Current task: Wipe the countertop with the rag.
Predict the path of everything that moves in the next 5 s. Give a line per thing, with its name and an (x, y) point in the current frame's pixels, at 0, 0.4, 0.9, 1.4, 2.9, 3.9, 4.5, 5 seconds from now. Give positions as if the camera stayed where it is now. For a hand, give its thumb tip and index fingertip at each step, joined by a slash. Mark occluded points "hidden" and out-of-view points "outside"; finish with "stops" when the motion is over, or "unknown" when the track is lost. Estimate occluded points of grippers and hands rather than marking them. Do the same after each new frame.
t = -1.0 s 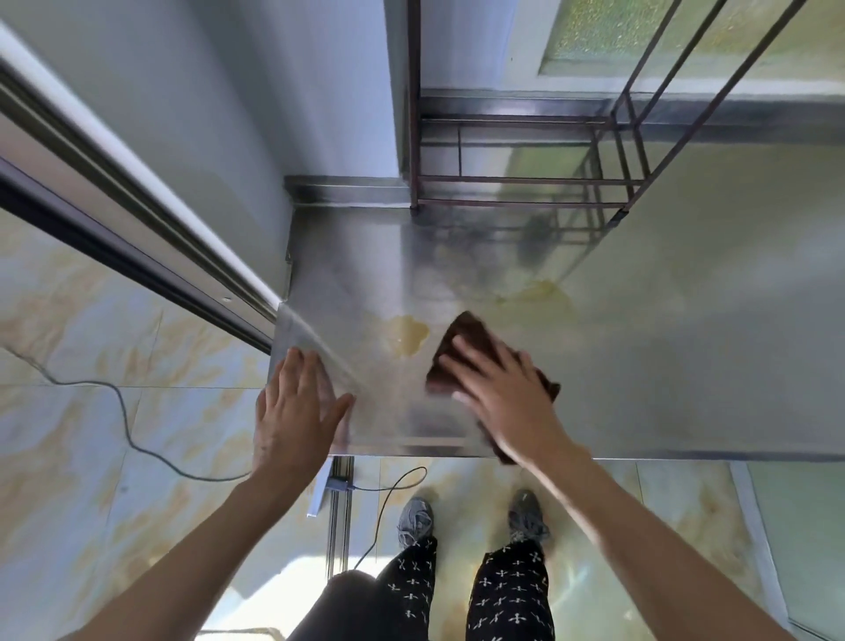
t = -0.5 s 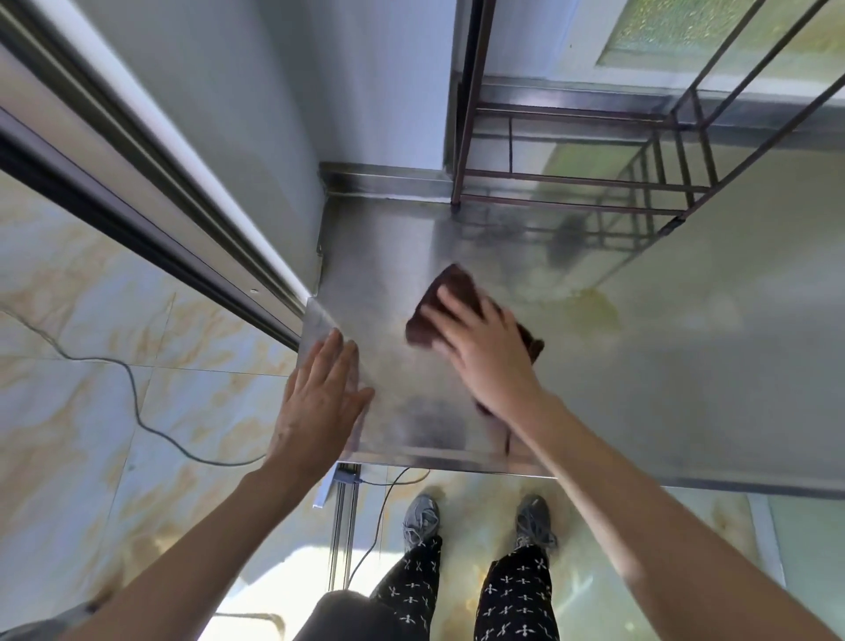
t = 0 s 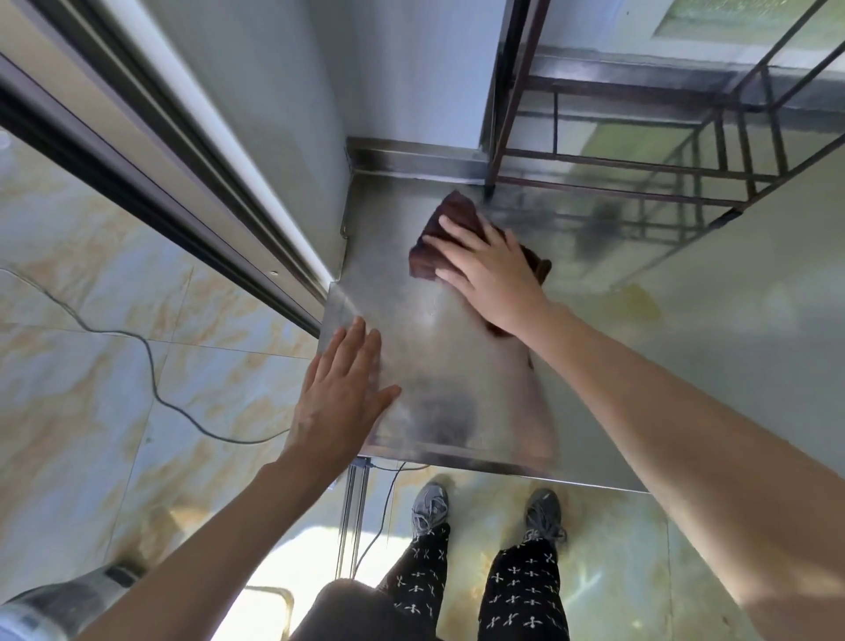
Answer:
dark brown rag: (473, 259) (424, 261) (574, 259) (675, 275) (705, 430) (493, 440) (375, 429) (690, 547)
left hand: (403, 381)/(373, 319) (387, 369)/(356, 309) (446, 374)/(415, 309) (510, 386)/(459, 308) (490, 436)/(465, 359) (356, 458)/(324, 379) (347, 483)/(300, 381) (684, 516)/(643, 429)
right hand: (436, 266)/(427, 237) (392, 281)/(372, 251) (537, 247)/(546, 217) (639, 268)/(644, 234) (664, 413)/(691, 387) (443, 444)/(469, 408) (363, 475)/(331, 453) (725, 483)/(675, 442)

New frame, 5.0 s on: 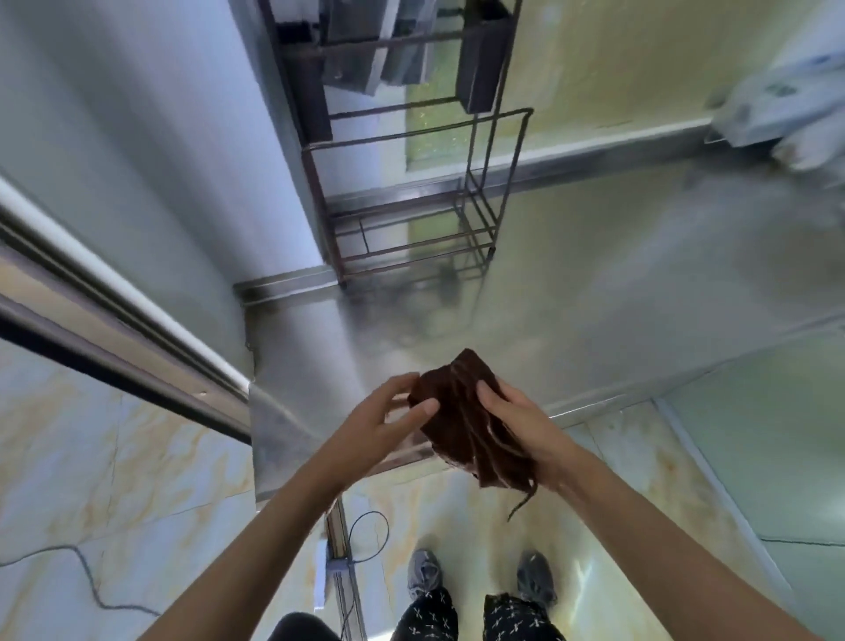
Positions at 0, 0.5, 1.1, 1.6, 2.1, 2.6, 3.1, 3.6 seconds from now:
dark brown rag: (470, 423) (821, 463) outside outside hidden hidden hidden hidden
left hand: (442, 401)/(434, 378) (803, 396)/(780, 397) outside outside unknown
right hand: (472, 384)/(449, 377) outside/(794, 406) outside outside unknown

